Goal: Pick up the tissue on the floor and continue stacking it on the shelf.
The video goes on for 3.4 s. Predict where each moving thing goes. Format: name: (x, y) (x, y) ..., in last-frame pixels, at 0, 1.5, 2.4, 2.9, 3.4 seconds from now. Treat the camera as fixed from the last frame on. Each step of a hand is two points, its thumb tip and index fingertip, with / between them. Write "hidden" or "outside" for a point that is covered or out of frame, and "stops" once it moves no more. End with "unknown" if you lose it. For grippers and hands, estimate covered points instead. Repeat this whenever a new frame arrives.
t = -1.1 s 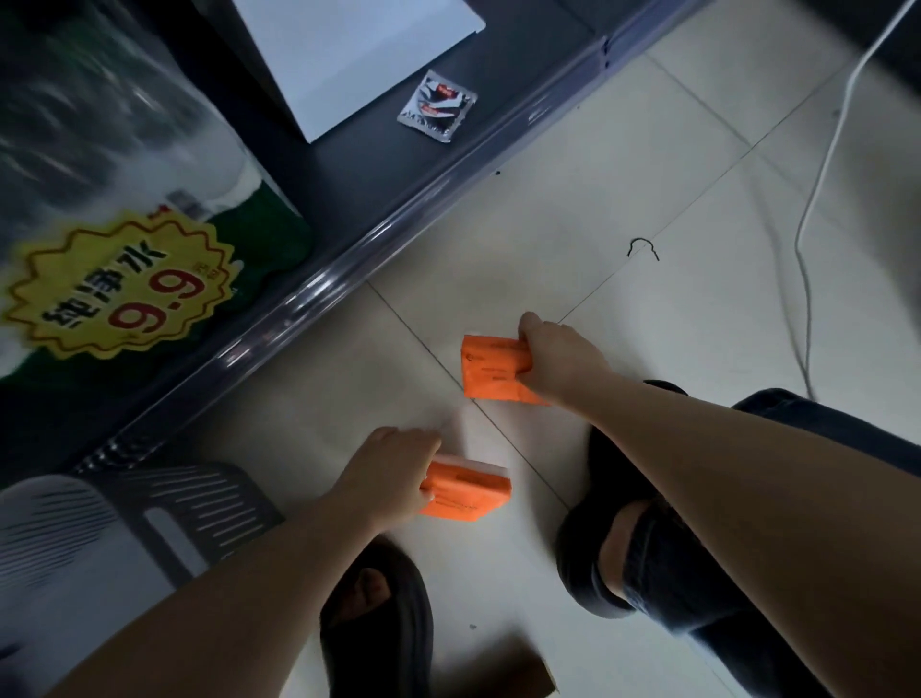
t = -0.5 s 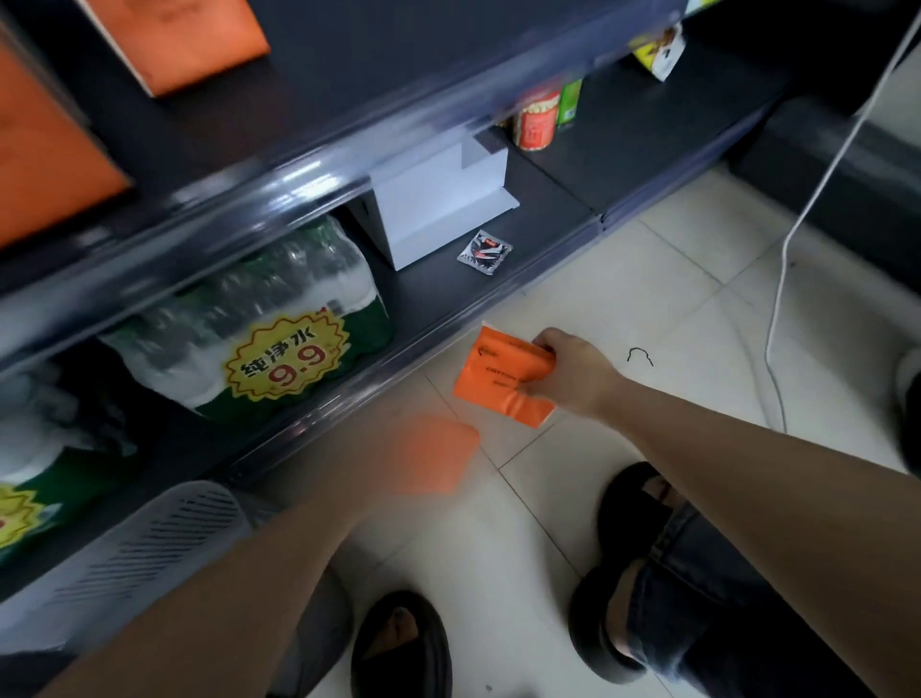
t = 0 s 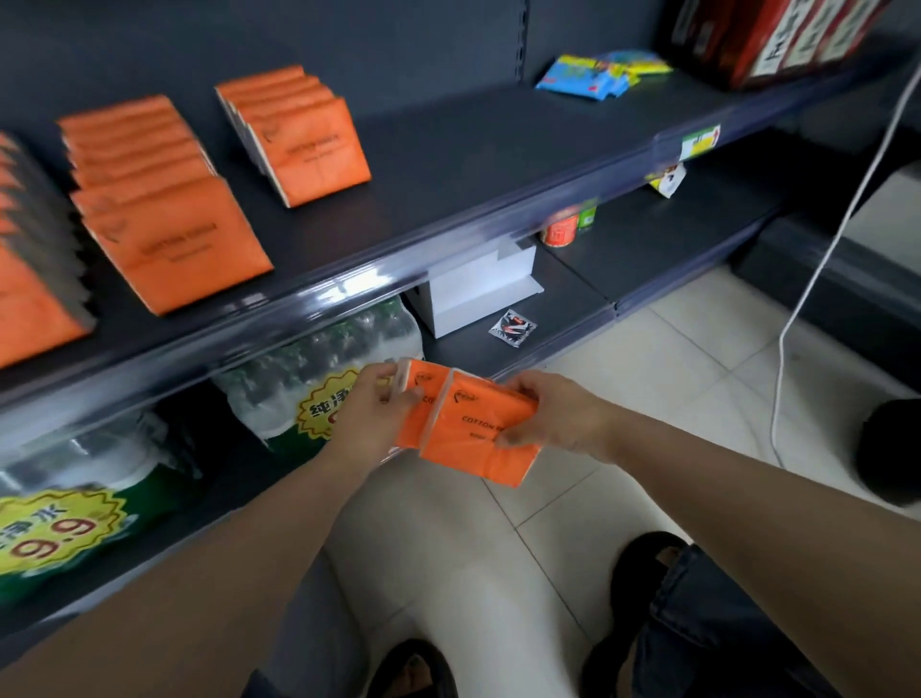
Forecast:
orange tissue pack: (429, 403) (338, 180) (310, 132) stops
orange tissue pack: (482, 427) (364, 184) (335, 175) (337, 187) (336, 188)
left hand: (421, 382)/(406, 367) (331, 160)/(277, 155) (313, 178)/(290, 127) (315, 183)/(301, 140) (315, 180)/(295, 149)
right hand: (498, 445)/(495, 400) (377, 176)/(386, 159) (352, 176)/(348, 130) (349, 185)/(353, 149) (350, 184)/(355, 153)

